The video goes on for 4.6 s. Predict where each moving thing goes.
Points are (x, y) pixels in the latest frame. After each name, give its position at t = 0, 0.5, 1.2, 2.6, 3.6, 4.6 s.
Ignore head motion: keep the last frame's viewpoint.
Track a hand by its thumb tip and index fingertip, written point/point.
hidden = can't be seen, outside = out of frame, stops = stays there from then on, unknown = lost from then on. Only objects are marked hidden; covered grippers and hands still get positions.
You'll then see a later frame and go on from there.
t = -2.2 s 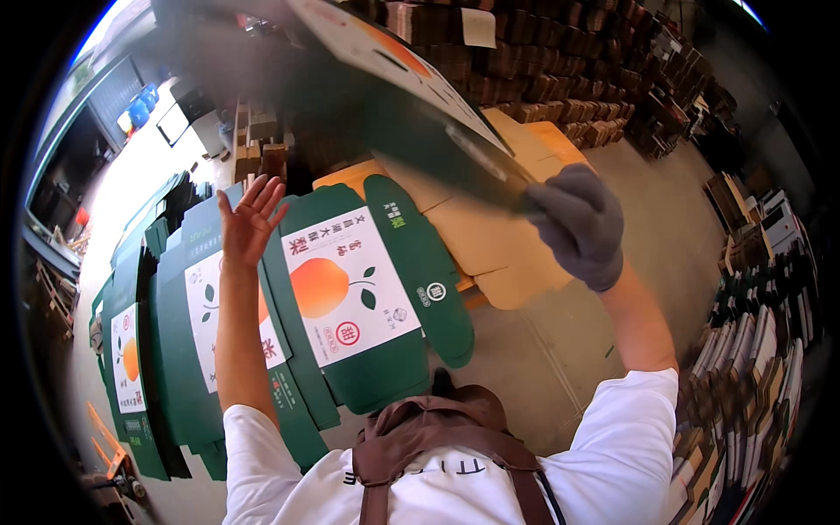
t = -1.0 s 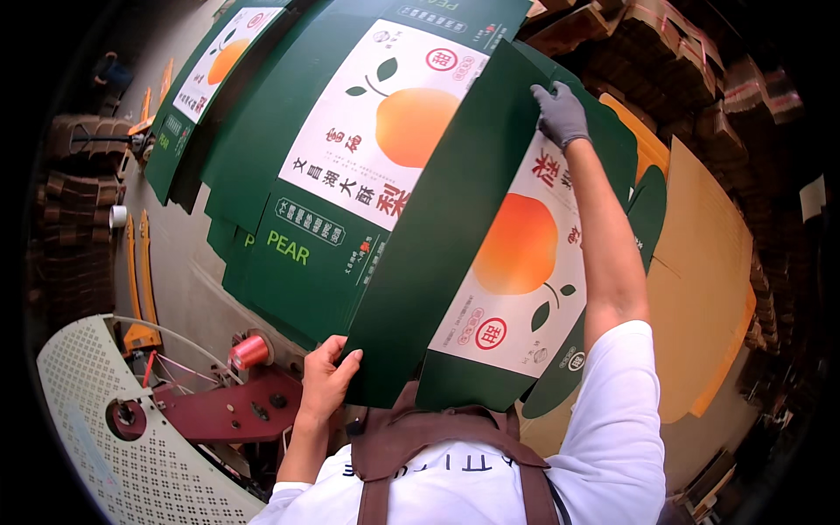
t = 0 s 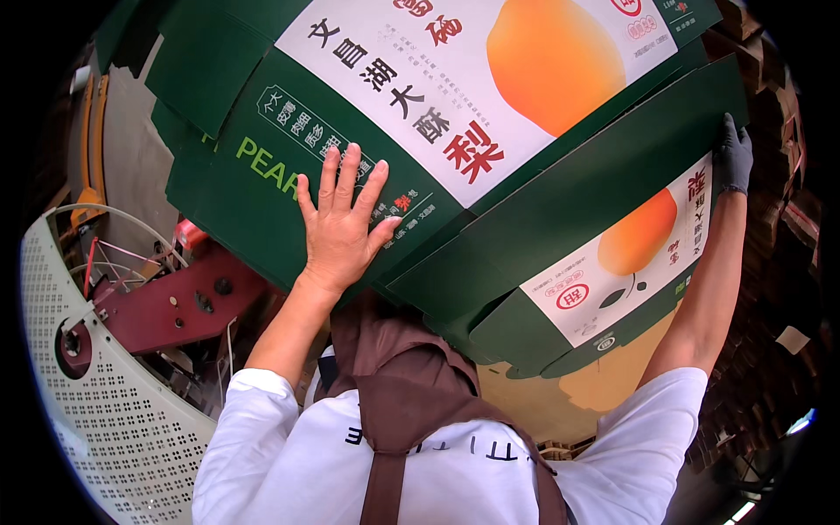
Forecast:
left hand: (392, 222)/(387, 170) (439, 263)/(456, 237) (447, 255)/(450, 227) (447, 258)/(459, 230) (453, 256)/(454, 236) (455, 252)/(450, 241)
right hand: (727, 113)/(726, 115) (729, 100)/(725, 102) (726, 97)/(722, 94) (725, 117)/(725, 103) (728, 113)/(726, 102) (742, 144)/(747, 120)

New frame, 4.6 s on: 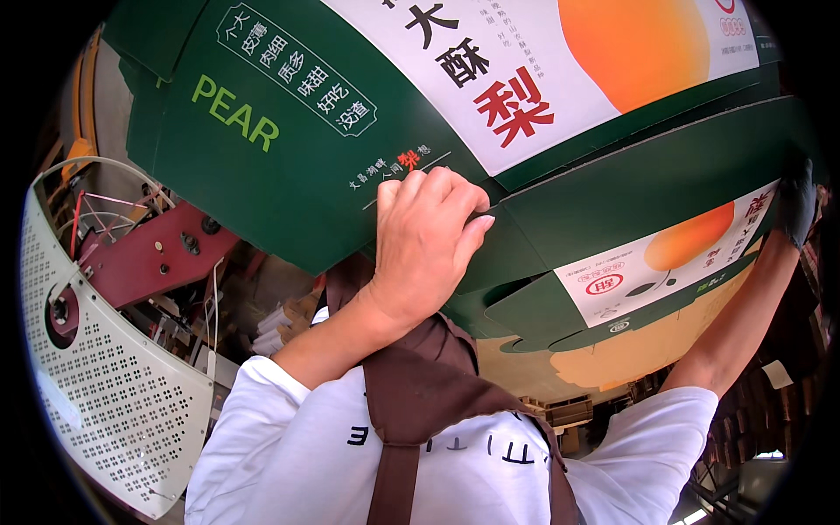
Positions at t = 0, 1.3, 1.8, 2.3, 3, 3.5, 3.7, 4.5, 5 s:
green pear carton sheet with rounded flap: (676, 241) (676, 237) (676, 236) (674, 235) (671, 212) (672, 210) (672, 209) (676, 201) (681, 206)
left hand: (480, 220)/(476, 206) (471, 211)/(492, 194) (469, 211)/(493, 193) (462, 212)/(499, 189) (452, 212)/(480, 189) (454, 208)/(477, 188) (454, 208)/(477, 188) (454, 208)/(478, 187) (449, 223)/(471, 198)
right hand: (792, 173)/(802, 154) (788, 171)/(797, 147) (788, 172)/(797, 146) (785, 166)/(794, 141) (786, 137)/(782, 142) (786, 133)/(781, 138) (785, 131)/(781, 137) (758, 111)/(785, 129) unknown

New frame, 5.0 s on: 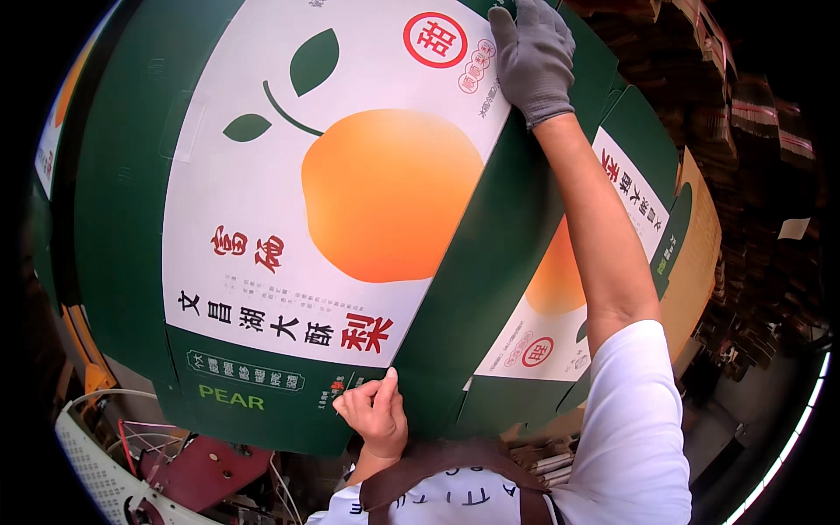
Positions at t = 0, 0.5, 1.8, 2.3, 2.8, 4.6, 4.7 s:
green pear carton sheet with rounded flap: (549, 269) (563, 268) (574, 270) stops
stack of plain brown cardboard sheets: (713, 294) (713, 294) (674, 344) (671, 337) (678, 335) (687, 307) (687, 307)
left hand: (394, 387)/(393, 370) (388, 363)/(383, 355) (555, 390)/(529, 380) (548, 380)/(530, 366) (583, 414)/(572, 407) (612, 390)/(604, 383) (612, 390)/(604, 383)
right hand: (499, 16)/outside (364, 239)/(382, 176) (627, 385)/(630, 387) (663, 355)/(659, 349) (671, 333)/(665, 335) (704, 235)/(699, 226) (704, 235)/(699, 226)

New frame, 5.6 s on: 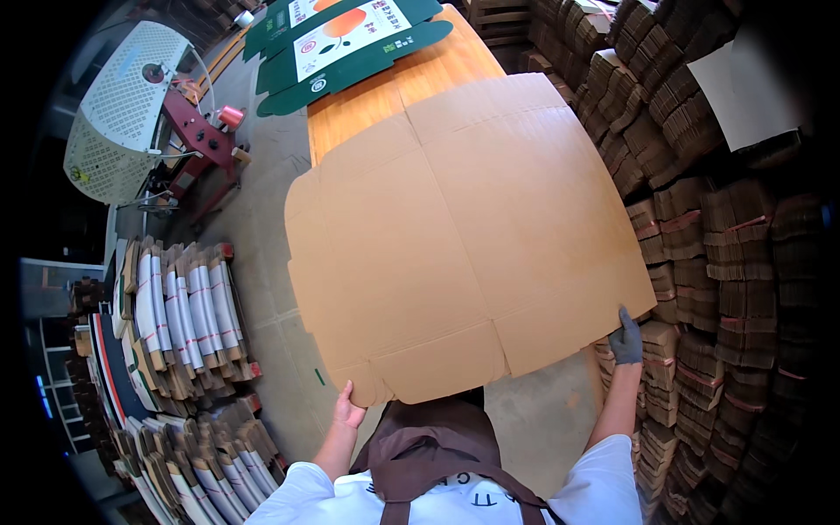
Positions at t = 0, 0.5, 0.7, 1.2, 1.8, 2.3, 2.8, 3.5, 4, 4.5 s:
green pear carton sheet with rounded flap: (344, 26) (344, 26) (344, 26) (344, 26) (344, 26) (326, 33) (319, 18) (340, 25) (312, 3) outside
green carton sheet with PEAR lettering: (319, 7) (319, 7) (319, 7) (319, 7) (319, 7) (319, 7) outside outside (325, 0) (324, 2)
stack of plain brown cardboard sheets: (466, 243) (439, 247) (433, 246) (439, 242) (440, 219) stops
left hand: (349, 381)/(357, 374) (318, 372)/(334, 372) (277, 369)/(287, 369) (251, 295)/(256, 294) (217, 218)/(220, 219) (230, 86)/(233, 86) (268, 23)/(268, 22) (295, 2)/(294, 2) (295, 7)/(294, 5) (267, 1)/(260, 5)
right hand: (624, 308)/(620, 299) (453, 310)/(472, 288) (398, 311)/(413, 291) (414, 283)/(435, 274) (333, 117)/(344, 127) (341, 109)/(357, 117) (337, 120)/(354, 128) (324, 134)/(331, 147) (335, 88)/(346, 89) (294, 52)/(304, 48)

